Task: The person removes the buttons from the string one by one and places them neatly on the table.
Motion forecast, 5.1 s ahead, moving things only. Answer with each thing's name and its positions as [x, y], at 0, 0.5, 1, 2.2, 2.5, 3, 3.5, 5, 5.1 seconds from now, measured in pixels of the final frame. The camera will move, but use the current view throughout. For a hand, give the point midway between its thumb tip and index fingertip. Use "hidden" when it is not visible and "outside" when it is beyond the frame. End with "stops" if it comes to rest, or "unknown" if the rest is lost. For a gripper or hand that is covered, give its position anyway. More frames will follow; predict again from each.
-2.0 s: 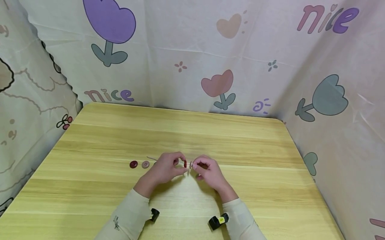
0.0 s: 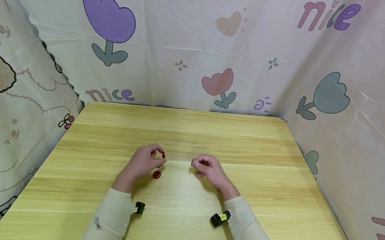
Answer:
red button: [164, 155] [156, 154] [149, 152] [131, 151] [135, 157] [141, 169] [142, 173] stops
left hand: [160, 159] [152, 158] [145, 156] [127, 154] [130, 160] [136, 173] [137, 178] [153, 167] [156, 167]

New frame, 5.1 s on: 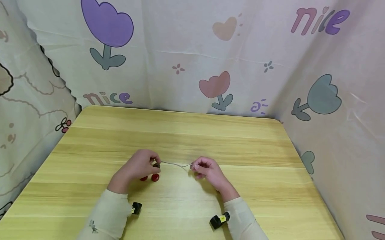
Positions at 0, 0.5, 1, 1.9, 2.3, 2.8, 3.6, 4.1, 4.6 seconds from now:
pink button: [192, 165] [191, 166] [191, 166] [191, 166] [191, 166] [192, 166] [190, 166] [185, 165] [179, 163]
thin string: [170, 163] [176, 165] [185, 167] [188, 166] [188, 166] [150, 160] [151, 160] [151, 160] [186, 165]
left hand: [155, 169] [167, 168] [177, 170] [183, 170] [181, 168] [189, 167] [188, 170] [183, 169] [177, 167]

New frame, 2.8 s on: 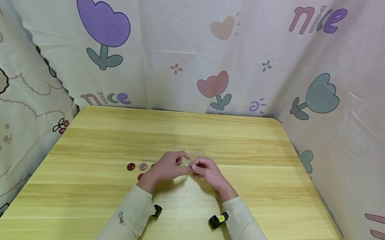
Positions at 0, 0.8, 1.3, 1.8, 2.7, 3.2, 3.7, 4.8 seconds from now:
pink button: [190, 166] [188, 166] [183, 165] [177, 164] [164, 159] [157, 159] [151, 158] [135, 158]
thin string: [148, 161] [149, 161] [149, 161] [184, 165] [177, 163] [173, 162] [169, 162] [165, 162]
left hand: [187, 167] [186, 171] [181, 169] [175, 167] [161, 163] [154, 162] [147, 162] [132, 161]

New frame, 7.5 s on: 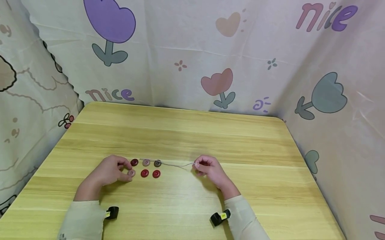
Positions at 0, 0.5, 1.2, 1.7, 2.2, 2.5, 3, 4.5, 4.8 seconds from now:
thin string: [169, 165] [169, 165] [170, 165] [175, 165] [190, 163] [191, 162] [192, 164] [190, 161] [190, 161]
left hand: [127, 177] [131, 168] [154, 156] [171, 157] [185, 164] [188, 166] [187, 166] stops

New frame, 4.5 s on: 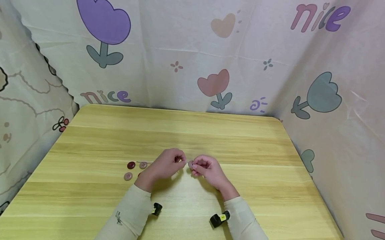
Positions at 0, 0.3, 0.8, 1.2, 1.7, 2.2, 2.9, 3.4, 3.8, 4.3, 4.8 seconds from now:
mauve button: [191, 164] [190, 163] [191, 163] [192, 164] [192, 165] [192, 165] [189, 165] [185, 164] [180, 162] [174, 160] [167, 160]
thin string: [187, 163] [187, 163] [188, 162] [188, 162] [149, 162] [151, 160] [151, 160] [150, 160] [187, 163] [183, 163] [179, 164]
left hand: [181, 165] [182, 166] [181, 165] [181, 161] [187, 164] [190, 169] [187, 169] [183, 169] [178, 166] [171, 164] [164, 164]

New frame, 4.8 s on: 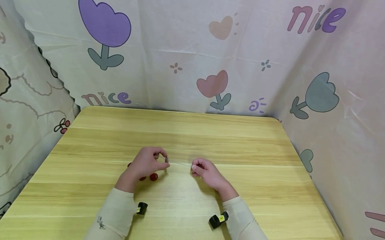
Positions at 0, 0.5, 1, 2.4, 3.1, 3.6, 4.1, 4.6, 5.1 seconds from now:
mauve button: [167, 160] [159, 158] [152, 158] [133, 156] [126, 154] [117, 154] [117, 155] [137, 170] [146, 182]
thin string: [179, 164] [175, 163] hidden [165, 162] [162, 161] [159, 161] [171, 177] stops
left hand: [163, 165] [156, 163] [149, 161] [129, 159] [122, 156] [114, 156] [114, 158] [134, 174] [142, 187]

